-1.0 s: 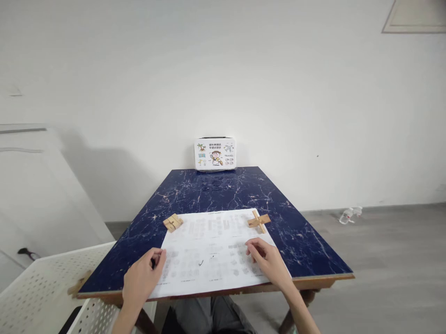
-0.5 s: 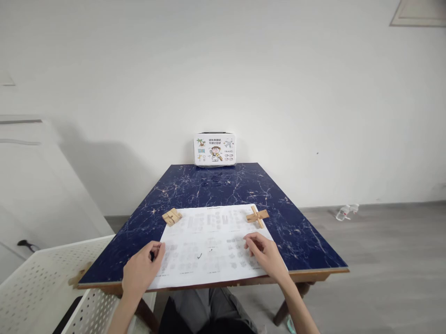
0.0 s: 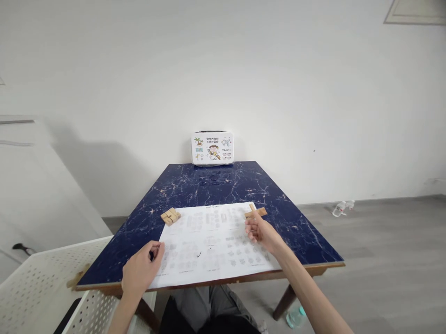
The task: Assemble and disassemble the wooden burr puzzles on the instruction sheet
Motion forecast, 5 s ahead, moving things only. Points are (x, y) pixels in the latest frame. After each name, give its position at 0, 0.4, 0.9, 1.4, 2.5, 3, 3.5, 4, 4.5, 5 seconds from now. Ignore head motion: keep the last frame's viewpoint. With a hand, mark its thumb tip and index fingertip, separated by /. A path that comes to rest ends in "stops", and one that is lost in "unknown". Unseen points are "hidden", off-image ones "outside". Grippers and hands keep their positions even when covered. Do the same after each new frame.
flat brown wooden puzzle slat with small notch: (259, 212) (243, 219) (226, 246) (221, 237) (218, 235) (223, 234) (229, 225) (237, 231) (243, 233) (243, 233)
flat brown slotted wooden puzzle slat: (253, 208) (242, 221) (225, 248) (221, 246) (215, 241) (216, 241) (222, 236) (221, 235) (222, 240) (223, 230)
flat brown notched wooden puzzle slat: (250, 223) (245, 224) (233, 249) (221, 242) (223, 246) (223, 246) (223, 248) (221, 246) (223, 250) (222, 246)
left hand: (161, 247)/(160, 252) (165, 246)/(163, 251) (223, 278)/(229, 227) (227, 263)/(223, 223) (227, 260)/(222, 226) (228, 261)/(222, 227) (227, 261)/(222, 229) (227, 258)/(223, 226) (228, 265)/(226, 232) (228, 264)/(225, 228)
right hand: (251, 211)/(247, 225) (242, 231)/(249, 245) (236, 253)/(247, 261) (230, 236)/(234, 253) (228, 239)/(229, 236) (229, 238)/(230, 236) (240, 229)/(237, 226) (247, 233)/(246, 231) (232, 238)/(229, 238) (232, 229)/(231, 231)

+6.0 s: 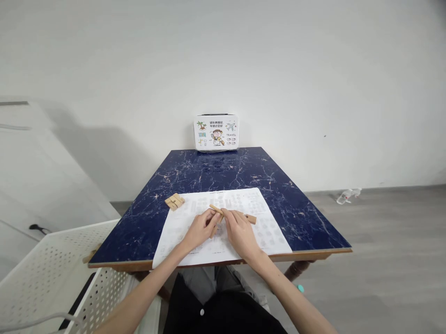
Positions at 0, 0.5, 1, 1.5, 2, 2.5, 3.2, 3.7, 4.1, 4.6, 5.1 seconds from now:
flat brown wooden puzzle slat with small notch: (249, 219) (249, 219) (249, 219) (249, 219) (255, 216) (258, 222) (191, 220) (182, 216) (181, 214) (170, 217) (170, 217)
flat brown slotted wooden puzzle slat: (217, 210) (218, 207) (256, 205) (251, 210) (251, 214) (256, 218) hidden hidden (183, 210) (177, 210) (177, 210)
flat brown notched wooden puzzle slat: (214, 226) (214, 226) (221, 223) (223, 224) (240, 227) hidden hidden hidden hidden (166, 224) (166, 224)
left hand: (221, 214)/(220, 221) (221, 213)/(220, 222) (224, 219)/(224, 225) (225, 220)/(222, 221) (245, 226)/(245, 204) (263, 232)/(263, 213) (192, 227)/(192, 216) (184, 222)/(184, 213) (185, 217)/(186, 208) (162, 221)/(160, 209) (148, 217)/(152, 216)
right hand: (229, 220)/(220, 212) (231, 215)/(223, 207) (264, 208)/(260, 205) (260, 211)/(256, 210) (261, 212)/(252, 210) (264, 211)/(258, 208) (262, 213)/(256, 213) stops

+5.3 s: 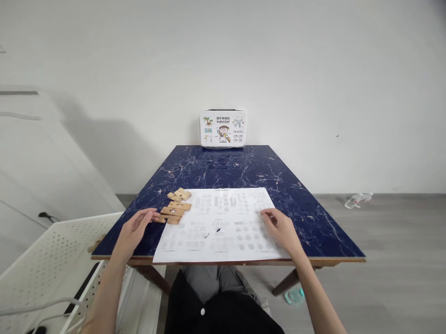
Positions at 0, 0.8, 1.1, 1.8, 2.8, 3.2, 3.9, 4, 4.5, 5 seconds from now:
left hand: (153, 212)/(156, 211) (155, 213)/(156, 210) (157, 215)/(154, 212) (159, 217)/(156, 217) (160, 216)/(157, 216) (161, 216)/(158, 216) (165, 212)/(161, 210) (170, 208)/(164, 203) (191, 197)/(184, 184) (191, 195)/(186, 186)

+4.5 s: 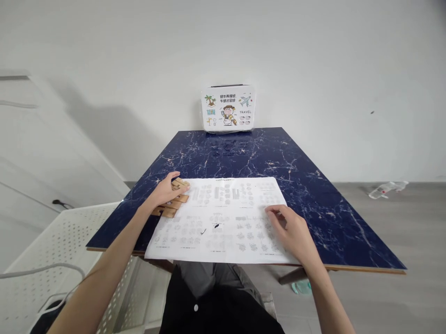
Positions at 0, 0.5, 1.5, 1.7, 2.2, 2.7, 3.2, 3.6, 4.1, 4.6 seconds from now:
pale notched wooden puzzle block: (174, 186) (174, 183) (171, 182) (173, 182) (177, 184) (201, 198) (236, 217) (232, 218) (231, 220) (225, 226)
pale notched wooden puzzle block: (183, 184) (182, 182) (180, 181) (181, 181) (183, 179) (183, 176) (244, 215) (245, 216) (244, 216) (250, 212)
pale wooden puzzle block with narrow neck: (178, 185) (178, 182) (176, 181) (178, 181) (178, 179) (203, 194) (240, 215) (238, 217) (236, 218) (233, 215)
left hand: (188, 189)/(180, 173) (187, 186)/(183, 175) (186, 182)/(183, 177) (188, 183)/(185, 180) (190, 185)/(174, 172) (192, 174)/(182, 171) (254, 223)/(247, 206) (249, 236)/(239, 199) (237, 234)/(234, 211) (230, 240)/(228, 214)
right hand: (270, 214)/(266, 214) (270, 213)/(266, 213) (270, 213)/(266, 213) (270, 214)/(266, 214) (270, 213)/(265, 214) (270, 213)/(265, 213) (270, 213)/(265, 213) (270, 213)/(265, 213) (253, 225)/(250, 215) (248, 224)/(249, 219)

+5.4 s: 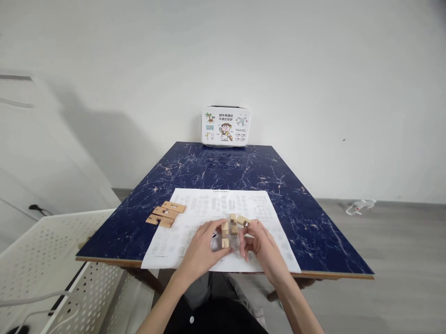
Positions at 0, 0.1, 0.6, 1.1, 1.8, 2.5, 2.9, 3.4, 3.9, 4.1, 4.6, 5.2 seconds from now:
pale notched wooden puzzle block: (225, 235) (225, 234) (227, 244) (228, 252) (222, 245) (220, 238) (219, 236) (218, 236) (218, 236) (219, 236) (208, 224) (220, 240)
pale notched wooden puzzle block: (244, 222) (247, 224) (230, 239) (227, 240) (222, 235) (220, 228) (218, 226) (216, 227) (216, 227) (218, 228) (206, 218) (217, 229)
pale wooden puzzle block with narrow neck: (233, 224) (233, 224) (233, 224) (233, 224) (233, 224) (244, 227) (250, 236) (240, 240) (236, 238) (229, 242) (218, 234) (228, 237)
left hand: (231, 248)/(228, 223) (232, 248)/(228, 223) (235, 253)/(228, 232) (236, 262)/(230, 238) (231, 257)/(224, 230) (230, 247)/(220, 223) (227, 246)/(217, 218) (227, 248)/(215, 218) (227, 246)/(216, 219) (228, 245)/(218, 220) (216, 229)/(204, 212) (229, 247)/(218, 221)
right hand: (252, 222)/(244, 233) (248, 227)/(245, 235) (237, 247)/(231, 239) (234, 246)/(231, 240) (239, 243)/(237, 239) (246, 238)/(244, 230) (259, 235)/(243, 231) (237, 256)/(239, 227) (227, 247)/(234, 227) (234, 240)/(225, 241) (218, 244)/(218, 221) (231, 238)/(224, 231)

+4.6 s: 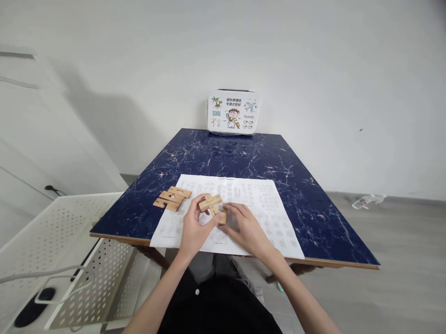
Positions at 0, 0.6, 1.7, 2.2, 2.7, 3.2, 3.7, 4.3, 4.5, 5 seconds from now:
pale notched wooden puzzle block: (213, 208) (225, 223) (225, 234) (261, 195) (264, 188) stops
pale notched wooden puzzle block: (210, 202) (222, 213) (222, 227) (261, 192) (264, 184) stops
pale wooden puzzle block with narrow neck: (222, 218) (233, 221) (227, 228) (262, 193) (264, 185) stops
left hand: (221, 213)/(209, 196) (233, 231)/(223, 205) (235, 251)/(229, 214) (229, 223)/(222, 198) (221, 215)/(222, 212) (222, 215)/(224, 218) (224, 218)/(226, 223) (225, 216)/(227, 220) stops
right hand: (222, 227)/(223, 206) (236, 221)/(229, 215) (233, 226)/(238, 244) (265, 194)/(269, 211) (257, 215)/(258, 221) stops

